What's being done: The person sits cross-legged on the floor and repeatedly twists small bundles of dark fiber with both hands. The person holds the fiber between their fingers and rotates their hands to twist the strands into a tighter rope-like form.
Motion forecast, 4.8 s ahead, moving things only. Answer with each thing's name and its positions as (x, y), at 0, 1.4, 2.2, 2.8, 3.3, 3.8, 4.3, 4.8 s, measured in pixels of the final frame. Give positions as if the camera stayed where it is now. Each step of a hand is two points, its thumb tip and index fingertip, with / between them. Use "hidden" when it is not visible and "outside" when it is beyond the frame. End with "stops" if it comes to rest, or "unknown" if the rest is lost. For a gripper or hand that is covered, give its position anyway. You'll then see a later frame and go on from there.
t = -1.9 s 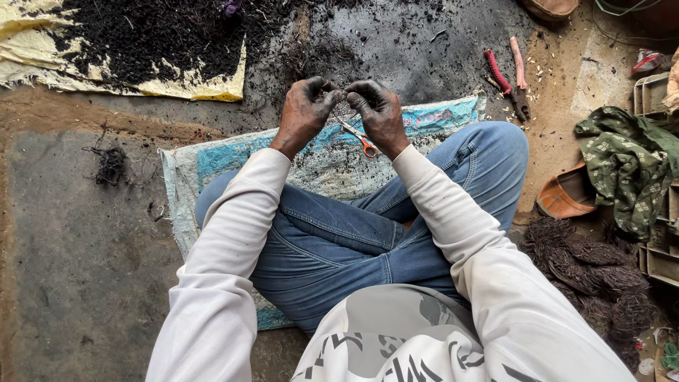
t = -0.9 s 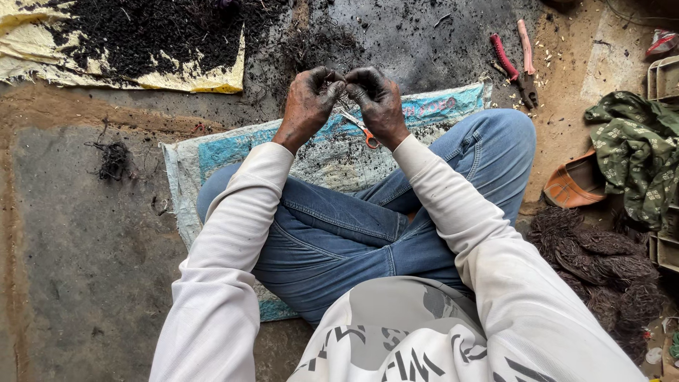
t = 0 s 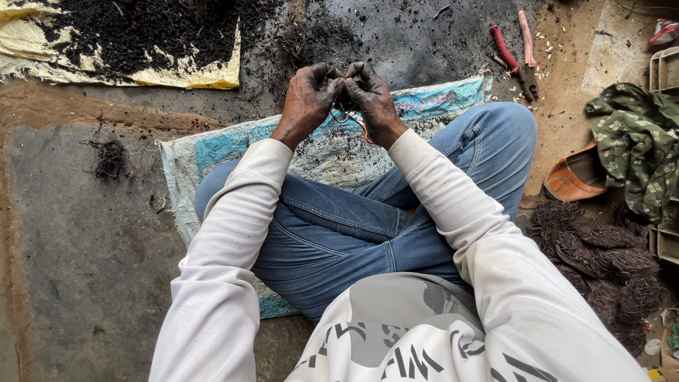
right hand: (346, 77)/(346, 76) (355, 73)/(350, 70) (356, 73)/(359, 75) (355, 71)/(357, 71) (358, 74)/(361, 79) (350, 83)/(354, 82) stops

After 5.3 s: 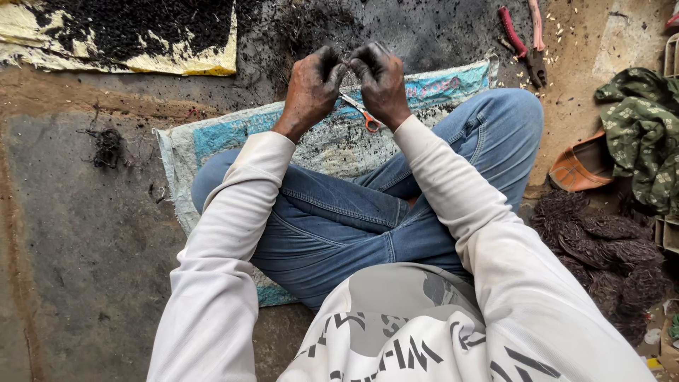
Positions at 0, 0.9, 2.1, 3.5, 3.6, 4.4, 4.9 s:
right hand: (351, 59)/(352, 65) (356, 55)/(353, 55) (353, 62)/(352, 56) (355, 60)/(354, 50) (354, 59)/(354, 51) (348, 66)/(348, 69) (349, 66)/(352, 59)

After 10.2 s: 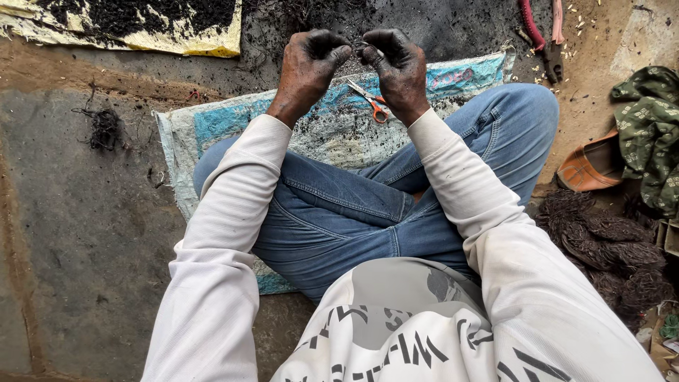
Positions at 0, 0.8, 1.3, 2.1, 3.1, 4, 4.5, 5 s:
left hand: (349, 48)/(348, 46) (352, 53)/(349, 46) (351, 52)/(350, 51) (351, 49)/(343, 45) (349, 53)/(344, 54) (353, 48)/(354, 42) (352, 47)/(348, 42) (366, 51)/(363, 49)
right hand: (366, 49)/(364, 40) (363, 52)/(362, 60) (366, 49)/(363, 58) (359, 51)/(361, 42) (361, 53)/(361, 57) (363, 52)/(363, 42) (367, 48)/(365, 44) (374, 49)/(372, 46)

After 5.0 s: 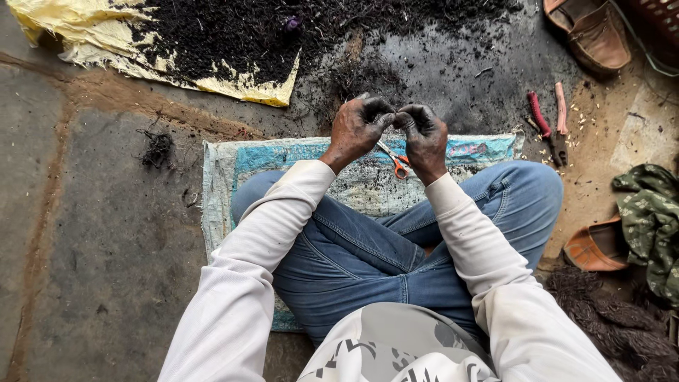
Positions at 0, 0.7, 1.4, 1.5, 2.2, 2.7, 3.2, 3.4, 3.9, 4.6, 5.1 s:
small bundle of dark fiber: (395, 115) (384, 113) (389, 118) (387, 118) (390, 116) (387, 113) (387, 111) (392, 111) (374, 103) (382, 114) (387, 104)
left hand: (393, 116)/(390, 114) (386, 113)/(380, 114) (390, 118)/(383, 120) (388, 120)/(381, 121) (383, 113)/(382, 114) (381, 111)/(381, 115) (381, 111)/(381, 112) (380, 115)/(382, 114) (354, 84)/(360, 83) (388, 119)/(392, 108) (375, 106)/(378, 107)
right hand: (399, 115)/(398, 113) (393, 121)/(393, 116) (394, 113)/(393, 120) (395, 115)/(396, 121) (403, 111)/(400, 115) (395, 113)/(394, 116) (397, 113)/(395, 113) (425, 103)/(410, 105) (385, 121)/(382, 113) (397, 113)/(389, 120) (397, 114)/(399, 97)

